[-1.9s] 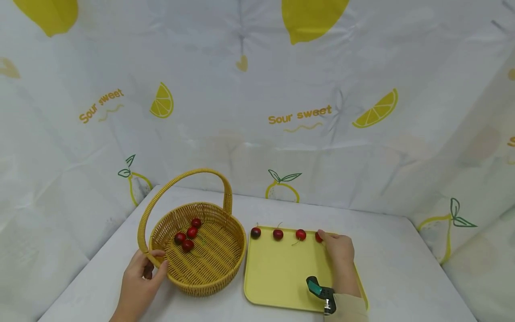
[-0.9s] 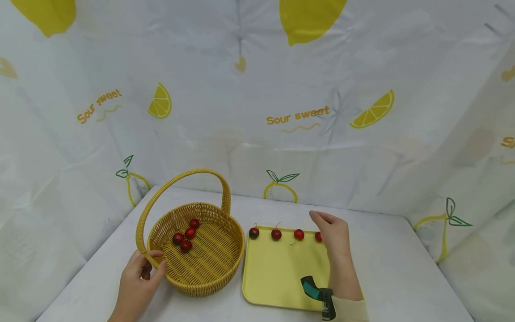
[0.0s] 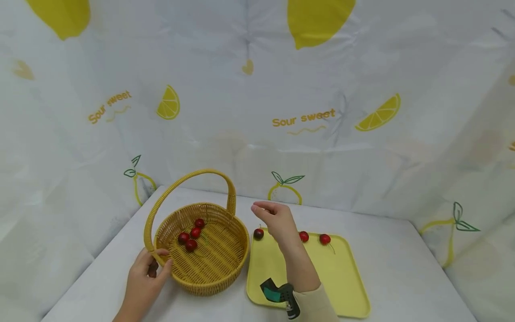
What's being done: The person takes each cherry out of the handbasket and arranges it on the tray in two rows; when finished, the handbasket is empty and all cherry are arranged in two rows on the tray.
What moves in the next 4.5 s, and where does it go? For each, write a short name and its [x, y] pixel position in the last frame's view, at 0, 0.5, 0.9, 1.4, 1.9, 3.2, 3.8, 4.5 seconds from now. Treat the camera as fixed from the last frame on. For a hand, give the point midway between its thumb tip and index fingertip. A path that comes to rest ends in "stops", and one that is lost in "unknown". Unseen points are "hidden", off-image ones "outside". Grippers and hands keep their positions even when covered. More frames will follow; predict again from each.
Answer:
dark red cherry: [191, 244] [191, 244] [191, 244] [191, 244] [196, 247] [225, 237] [260, 238] [257, 247]
right hand: [258, 207] [212, 208] [194, 219] [192, 243] [198, 250] [227, 240] [263, 239] [261, 247]

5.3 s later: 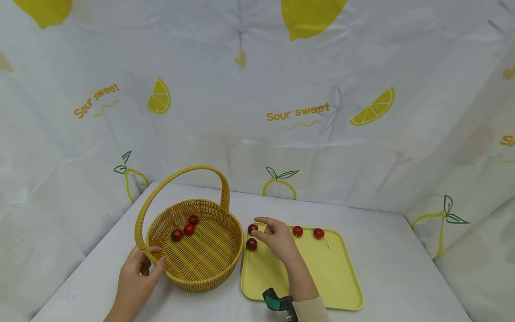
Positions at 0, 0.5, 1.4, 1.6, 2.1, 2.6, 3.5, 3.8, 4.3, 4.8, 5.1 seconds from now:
bright red cherry: [188, 229] [188, 229] [188, 229] [188, 229] [189, 230] [191, 236] [188, 240] [188, 240] [192, 234] [228, 229] [257, 227]
right hand: [258, 227] [247, 216] [193, 210] [189, 211] [194, 228] [200, 236] [192, 244] [192, 243] [196, 237] [231, 233] [261, 230]

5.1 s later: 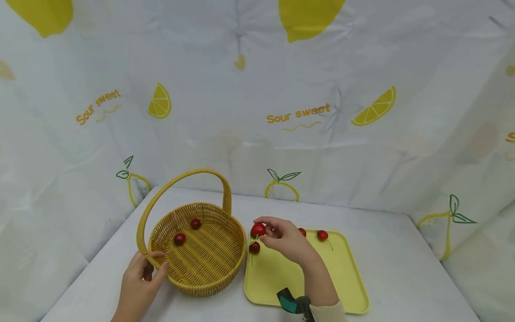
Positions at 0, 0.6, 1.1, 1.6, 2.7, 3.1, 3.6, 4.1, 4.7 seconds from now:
bright red cherry: [259, 230] [283, 241] [277, 247] stops
right hand: [263, 232] [287, 243] [281, 249] [285, 241] [256, 219] [225, 211] [195, 207] [201, 225] [206, 236]

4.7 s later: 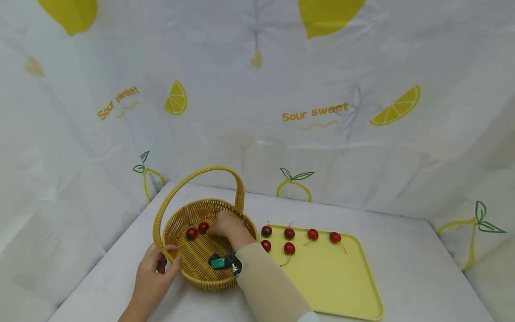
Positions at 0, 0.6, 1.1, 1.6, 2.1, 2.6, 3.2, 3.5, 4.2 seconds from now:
dark red cherry: [204, 228] [204, 230] [205, 231] [212, 219] [247, 218] [297, 230] [317, 249] stops
right hand: [217, 233] [208, 229] [209, 232] [215, 221] [253, 221] [302, 233] [324, 252] [323, 254] [320, 239]

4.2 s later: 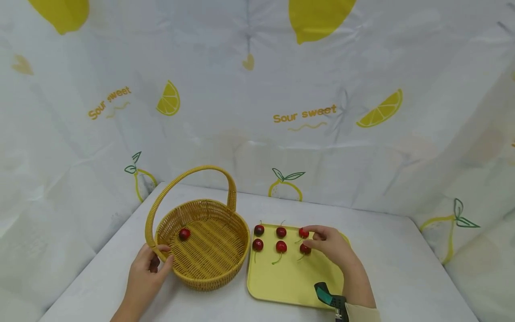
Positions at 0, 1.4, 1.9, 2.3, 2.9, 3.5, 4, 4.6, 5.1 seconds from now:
red cherry: [184, 234] [184, 234] [184, 234] [185, 233] [187, 235] [189, 236] [190, 233] [204, 225] [252, 225]
right hand: [310, 237] [216, 212] [189, 226] [190, 236] [199, 240] [191, 239] [196, 240] [207, 228] [255, 227]

